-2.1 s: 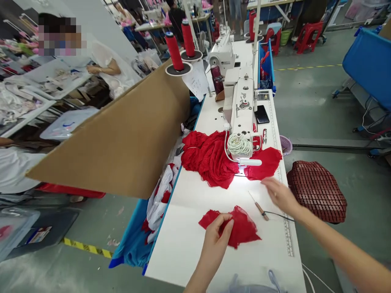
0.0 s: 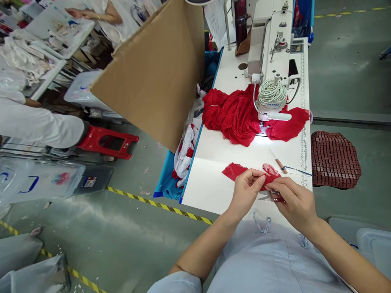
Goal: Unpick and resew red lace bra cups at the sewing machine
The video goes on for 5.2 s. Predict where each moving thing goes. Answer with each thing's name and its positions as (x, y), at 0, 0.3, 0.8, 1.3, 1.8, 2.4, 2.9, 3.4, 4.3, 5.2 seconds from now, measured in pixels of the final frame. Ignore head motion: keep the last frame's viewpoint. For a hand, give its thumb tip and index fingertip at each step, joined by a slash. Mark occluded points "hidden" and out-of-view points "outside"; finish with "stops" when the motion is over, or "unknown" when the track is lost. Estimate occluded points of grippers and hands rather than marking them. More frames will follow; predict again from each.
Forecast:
metal thread snips: (273, 196) (278, 196) (281, 173) (283, 175) (286, 171) (281, 184) (280, 185) (281, 186) (285, 167) (284, 145)
left hand: (270, 175)/(265, 178) (270, 175)/(266, 177) (271, 176)/(264, 172) (268, 174)/(265, 179) (263, 176)/(263, 179) (264, 176)/(266, 181) (266, 178)/(267, 184) (267, 179)/(269, 184) (258, 176)/(260, 180) (244, 165)/(248, 163)
right hand: (276, 187)/(266, 188) (276, 185)/(266, 180) (273, 172)/(272, 176) (273, 172)/(272, 173) (277, 176)/(278, 168) (278, 185)/(280, 183) (277, 187)/(278, 186) (276, 185)/(276, 186) (282, 170)/(282, 165) (265, 167)/(267, 171)

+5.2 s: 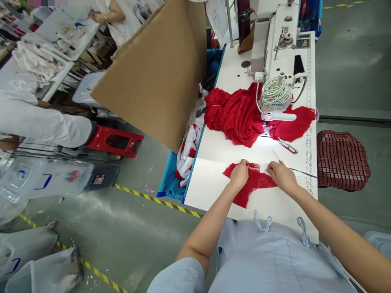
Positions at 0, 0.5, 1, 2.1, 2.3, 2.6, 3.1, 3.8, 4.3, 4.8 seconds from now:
red lace fabric piece: (255, 180) (257, 177) (260, 188) (261, 177) (262, 177) (261, 178) (254, 174) (246, 167) (247, 168) (273, 178)
sheer red mesh cup piece: (242, 196) (240, 190) (251, 167) (227, 198) (228, 199) (227, 190) (221, 186) (224, 194) (223, 193) (219, 178)
left hand: (247, 166)/(250, 164) (244, 165)/(244, 164) (250, 183)/(247, 179) (223, 178)/(225, 178) (228, 176)/(232, 170) (248, 164)/(248, 161) (220, 159)/(217, 162) (219, 183)/(220, 180) (218, 177)/(217, 175) (225, 167)/(219, 172)
right hand: (269, 168)/(270, 172) (363, 236)/(370, 241) (258, 200)/(257, 195) (272, 185)/(269, 184) (277, 190)/(274, 188) (263, 197)/(258, 202) (266, 176)/(260, 178) (256, 165)/(252, 158) (257, 168)/(256, 167) (269, 170)/(266, 167)

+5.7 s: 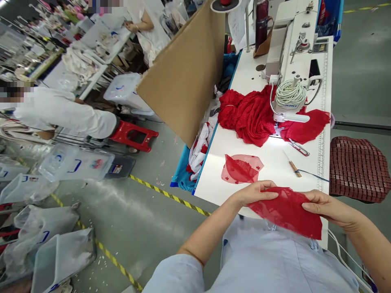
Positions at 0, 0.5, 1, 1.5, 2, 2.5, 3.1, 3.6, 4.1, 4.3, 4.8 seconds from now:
red lace fabric piece: (287, 210) (265, 195) (264, 195) (256, 195) (262, 195) (271, 197) (266, 201) (270, 206) (301, 234) (311, 251) (314, 258)
left hand: (279, 193)/(276, 194) (251, 185)/(248, 187) (242, 187)/(244, 183) (250, 173)/(251, 160) (246, 168)/(248, 163) (251, 189)/(252, 191) (247, 188)/(250, 187) (256, 193)/(263, 186) (286, 217)/(283, 220) (300, 233)/(294, 234) (304, 243)/(297, 238)
right hand: (300, 205)/(291, 209) (284, 194)/(288, 201) (284, 192)/(284, 193) (257, 173)/(252, 164) (293, 188)/(290, 187) (293, 198)/(293, 200) (288, 206)/(287, 210) (281, 212)/(284, 213) (328, 240)/(320, 230) (354, 253)/(340, 240) (364, 262)/(348, 248)

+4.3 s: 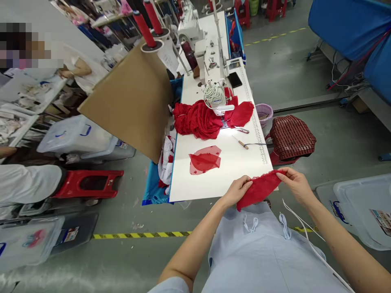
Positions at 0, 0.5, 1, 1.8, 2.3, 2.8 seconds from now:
red lace fabric piece: (260, 189) (260, 191) (251, 183) (246, 190) (214, 204) (200, 217)
left hand: (252, 182)/(251, 186) (256, 186)/(253, 187) (248, 179)/(246, 185) (240, 184)/(246, 185) (207, 204)/(212, 205) (201, 207)/(205, 207)
right hand: (276, 172)/(275, 173) (277, 172)/(276, 173) (263, 161)/(264, 163) (246, 181)/(247, 186) (250, 166)/(248, 162) (228, 151)/(229, 149)

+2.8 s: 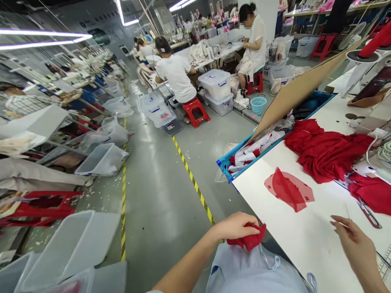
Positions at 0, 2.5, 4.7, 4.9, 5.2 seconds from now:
red lace fabric piece: (249, 237) outside hidden hidden hidden
right hand: (331, 221)/(327, 216) outside unknown

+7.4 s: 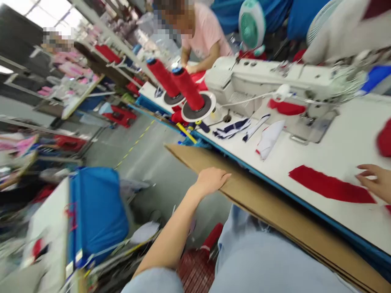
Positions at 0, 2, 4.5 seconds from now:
thin pale strip: hidden outside (178, 222)
left hand: (227, 173)/(222, 180) outside unknown

